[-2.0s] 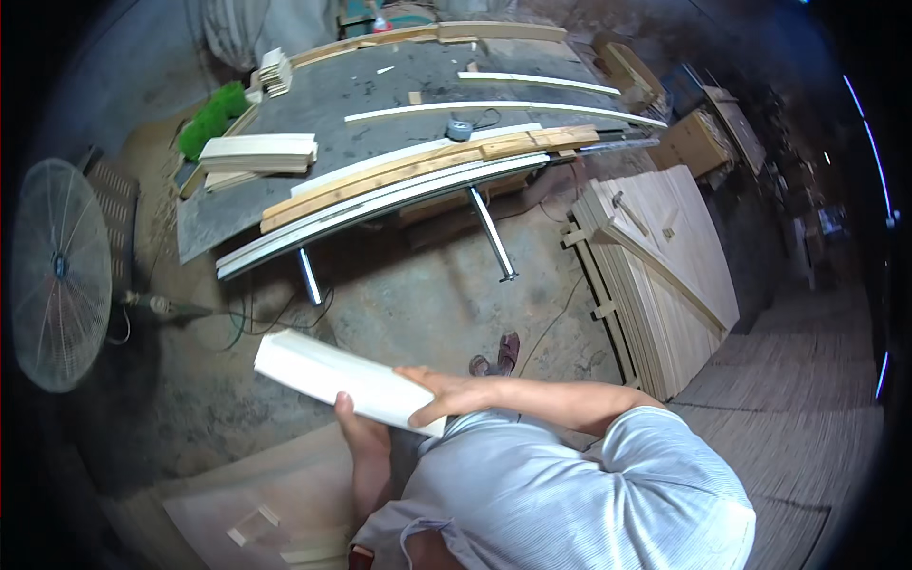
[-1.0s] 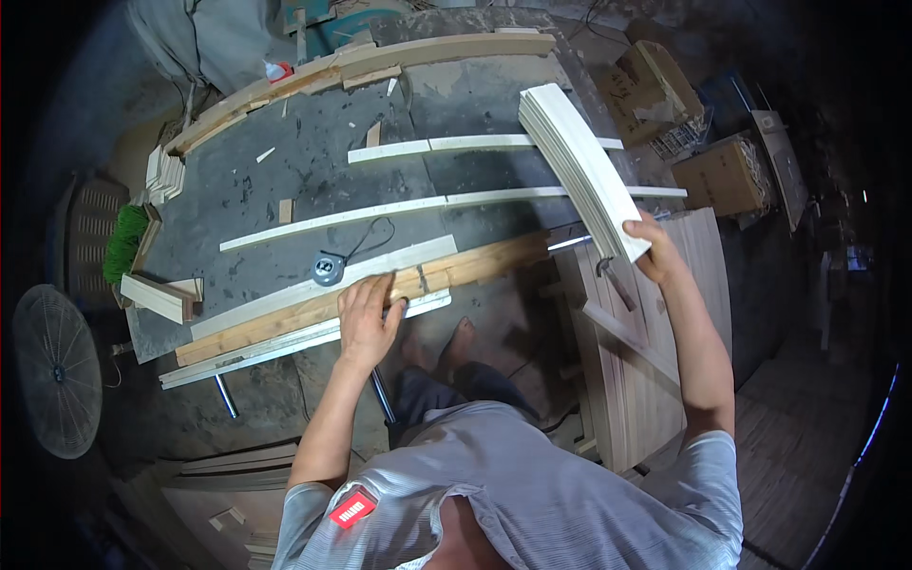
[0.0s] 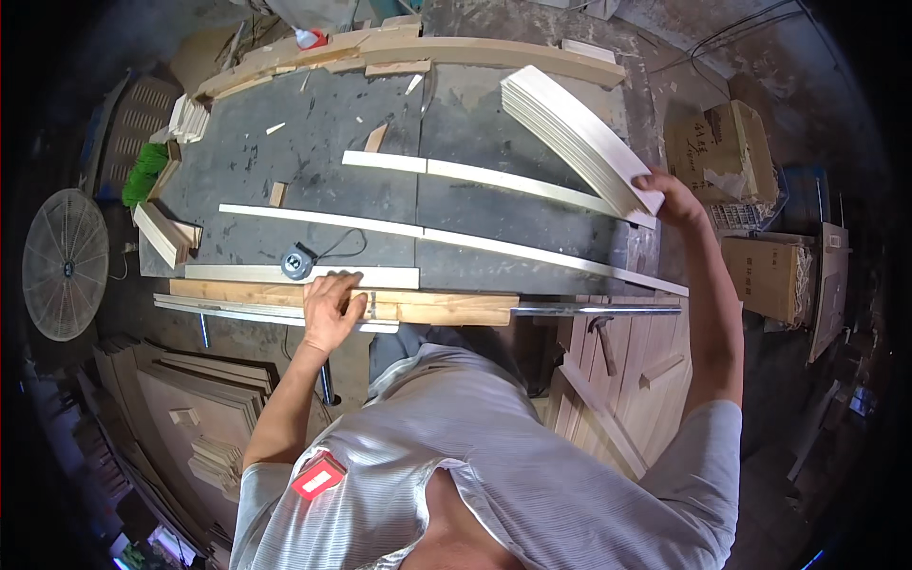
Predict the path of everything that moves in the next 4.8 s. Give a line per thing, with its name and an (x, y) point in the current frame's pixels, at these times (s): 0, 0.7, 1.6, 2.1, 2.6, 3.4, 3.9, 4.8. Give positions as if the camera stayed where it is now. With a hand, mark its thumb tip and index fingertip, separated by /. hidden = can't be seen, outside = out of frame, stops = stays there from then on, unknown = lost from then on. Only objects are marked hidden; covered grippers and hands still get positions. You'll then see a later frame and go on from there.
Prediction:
stack of pale wooden slats: (580, 140) (569, 122) (607, 144) stops
pale wooden slat: hidden hidden (404, 211) (348, 205) stops
dark sliding saw table with wooden fences: (399, 199) (399, 199) (399, 199) (399, 199) (399, 199) (409, 181) (408, 172) (414, 163)
left hand: (363, 300)/(357, 277) (360, 297)/(355, 280) (432, 217)/(434, 200) (372, 206)/(372, 192) (383, 235)/(398, 203) (377, 225)/(400, 205) (379, 220)/(399, 200) (382, 217)/(403, 197)
right hand: (640, 179)/(614, 176) (618, 168)/(628, 139) (473, 222)/(485, 193) (420, 242)/(429, 212) (403, 250)/(415, 217) (472, 274)/(474, 268) stops

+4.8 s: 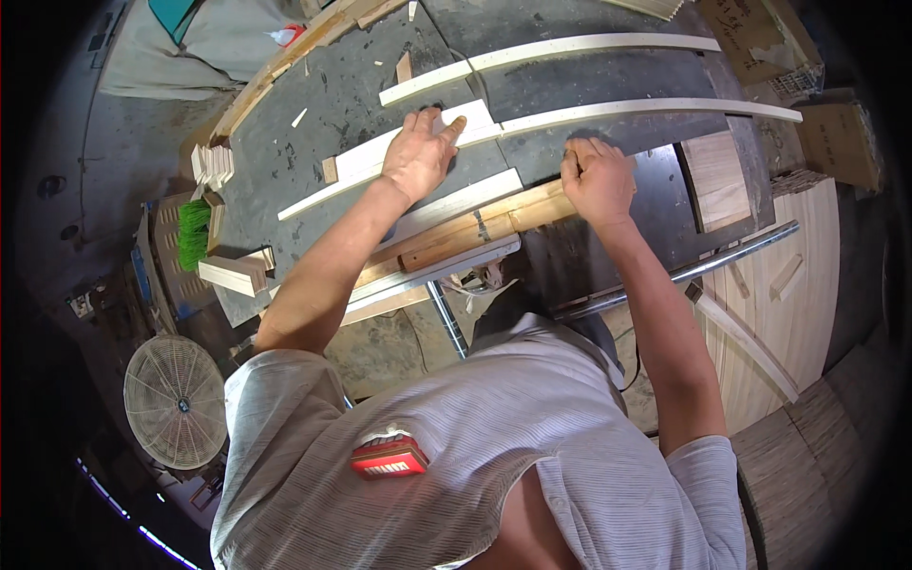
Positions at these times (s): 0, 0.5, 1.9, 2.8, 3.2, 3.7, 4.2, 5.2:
pale wooden slat: (413, 144) (409, 144) (292, 151) stops
pale wooden slat: hidden hidden (433, 119) (400, 133) (408, 133) (415, 136) (416, 141) (408, 141)
dark sliding saw table with wooden fences: (456, 95) (462, 117) (462, 117) (462, 117) (462, 113) (450, 103) (452, 98) (444, 96)
left hand: (449, 149)/(461, 121) (447, 153)/(435, 123) (485, 154)/(479, 114) (451, 164)/(453, 127) (447, 166)/(450, 131) (441, 157)/(457, 122) (438, 154)/(455, 120) (452, 161)/(455, 120)
right hand: (570, 156)/(571, 151) (601, 53)/(601, 17) (543, 108)/(546, 85) (508, 155)/(510, 126) (576, 167)/(576, 154) (569, 155)/(572, 151) (568, 153)/(571, 149) (572, 158)/(575, 156)

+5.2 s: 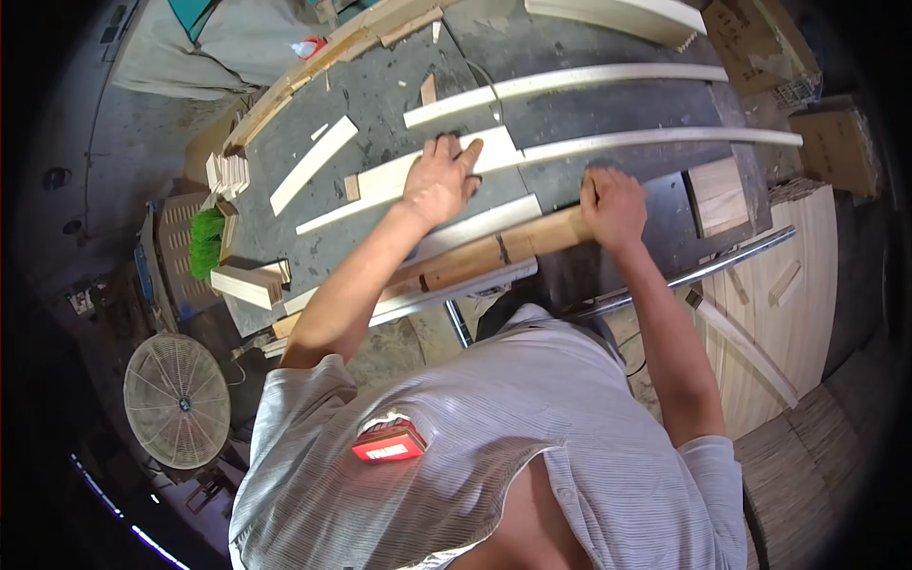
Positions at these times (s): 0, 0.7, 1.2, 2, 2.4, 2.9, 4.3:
pale wooden slat: (435, 164) (380, 146) (309, 169) stops
pale wooden slat: hidden hidden (554, 58) (449, 166) (443, 168) (430, 172) (434, 160)
dark sliding saw table with wooden fences: (470, 120) (399, 127) (399, 127) (399, 127) (399, 127) (444, 111) (476, 123)
left hand: (471, 180)/(475, 140) (435, 149)/(424, 113) (336, 165)/(323, 135) (480, 171)/(471, 141) (477, 185)/(471, 142) (462, 180)/(463, 151) (463, 168)/(472, 134)
right hand: (587, 183)/(590, 180) (635, 24)/outside (611, 99)/(598, 57) (531, 157)/(530, 137) (510, 180)/(510, 149) (594, 191)/(596, 175) (586, 173)/(586, 167)

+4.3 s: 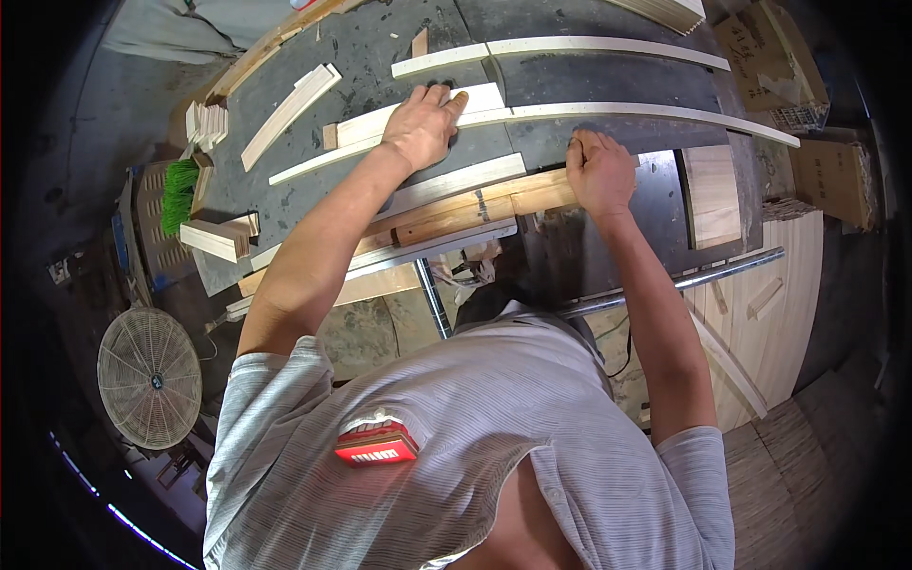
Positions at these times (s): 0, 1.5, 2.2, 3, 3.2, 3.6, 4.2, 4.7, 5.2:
pale wooden slat: (419, 117) (421, 122) (346, 91) (286, 114) stops
pale wooden slat: hidden hidden hidden (491, 87) (454, 98) (424, 121) stops
dark sliding saw table with wooden fences: (467, 76) (451, 89) (464, 98) (464, 98) (464, 98) (464, 98) (464, 98) (467, 89) (462, 78)
left hand: (448, 127)/(461, 94) (466, 138)/(470, 102) (406, 91)/(391, 52) (321, 100)/(312, 74) (432, 116)/(435, 91) (453, 126)/(444, 104) (463, 148)/(472, 108) (455, 141)/(474, 110) (448, 133)/(467, 101)
right hand: (576, 142)/(576, 137) (583, 155)/(584, 148) (614, 37)/(618, 8) (537, 113)/(518, 84) (488, 115)/(473, 91) (511, 117)/(516, 96) (479, 140)/(489, 109) (583, 163)/(582, 152) (577, 151)/(576, 145)

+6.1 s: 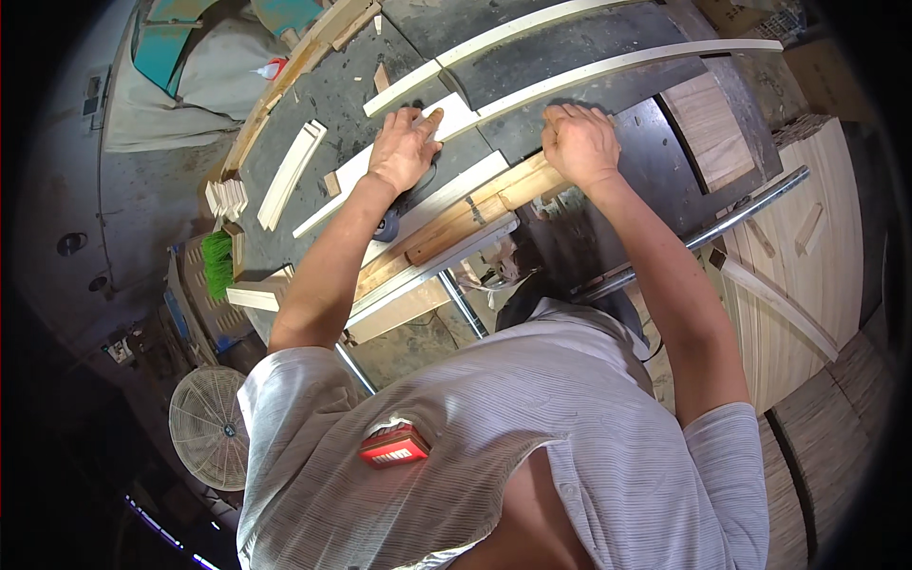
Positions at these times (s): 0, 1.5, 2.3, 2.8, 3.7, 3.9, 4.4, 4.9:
pale wooden slat: (403, 144) (364, 135) (291, 174) stops
pale wooden slat: hidden hidden (440, 130) (409, 153) (406, 147) stops
dark sliding saw table with wooden fences: (430, 91) (442, 114) (442, 114) (442, 114) (440, 103) (434, 101) (433, 93) (431, 92)
left hand: (433, 144)/(439, 111) (412, 117)/(399, 87) (326, 147)/(310, 125) (431, 151)/(418, 126) (441, 156)/(434, 121) (438, 156)/(431, 120) (435, 149)/(431, 116) (433, 145)/(429, 112)
right hand: (551, 126)/(549, 118) outside (506, 94)/(495, 74) (474, 129)/(463, 105) (563, 139)/(562, 129) (556, 134)/(558, 127) (555, 130)/(556, 126) (555, 126)/(555, 120)

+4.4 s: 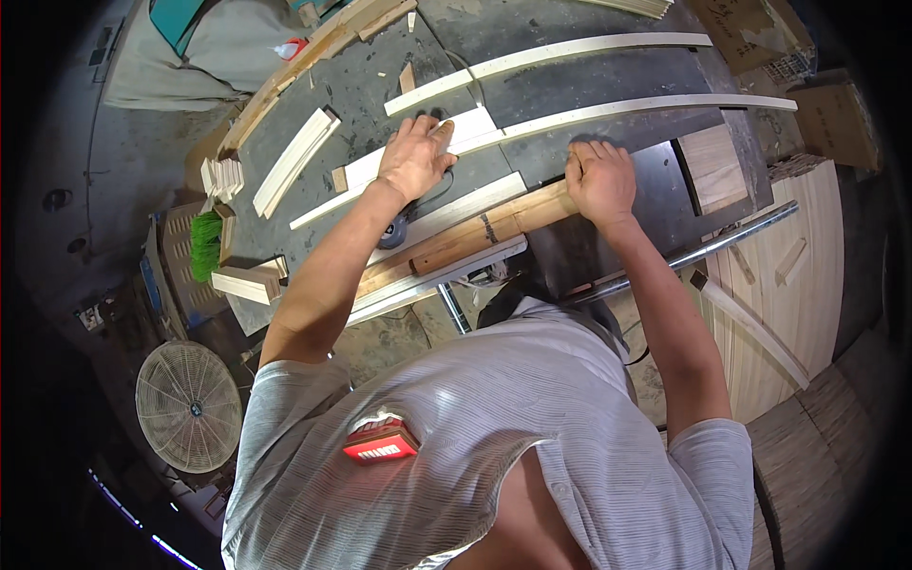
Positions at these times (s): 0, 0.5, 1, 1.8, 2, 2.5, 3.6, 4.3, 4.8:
pale wooden slat: (419, 148) (420, 150) (418, 150) (419, 151) (420, 150) (420, 149) (417, 152) (287, 160) (296, 162)
dark sliding saw table with wooden fences: (453, 100) (453, 99) (452, 99) (454, 104) (453, 102) (455, 98) (442, 111) (423, 118) (423, 118)
left hand: (449, 157)/(449, 123) (448, 153)/(448, 119) (451, 154)/(448, 121) (456, 161)/(458, 128) (455, 160)/(457, 128) (453, 152)/(455, 121) (456, 132)/(453, 125) (323, 151)/(307, 120) (321, 152)/(307, 122)
right hand: (573, 158)/(573, 153) (572, 154)/(572, 148) (574, 156)/(574, 149) (577, 165)/(578, 157) (577, 163)/(577, 155) (574, 153)/(572, 148) (584, 167)/(582, 157) (602, 5)/outside (538, 98)/(516, 77)

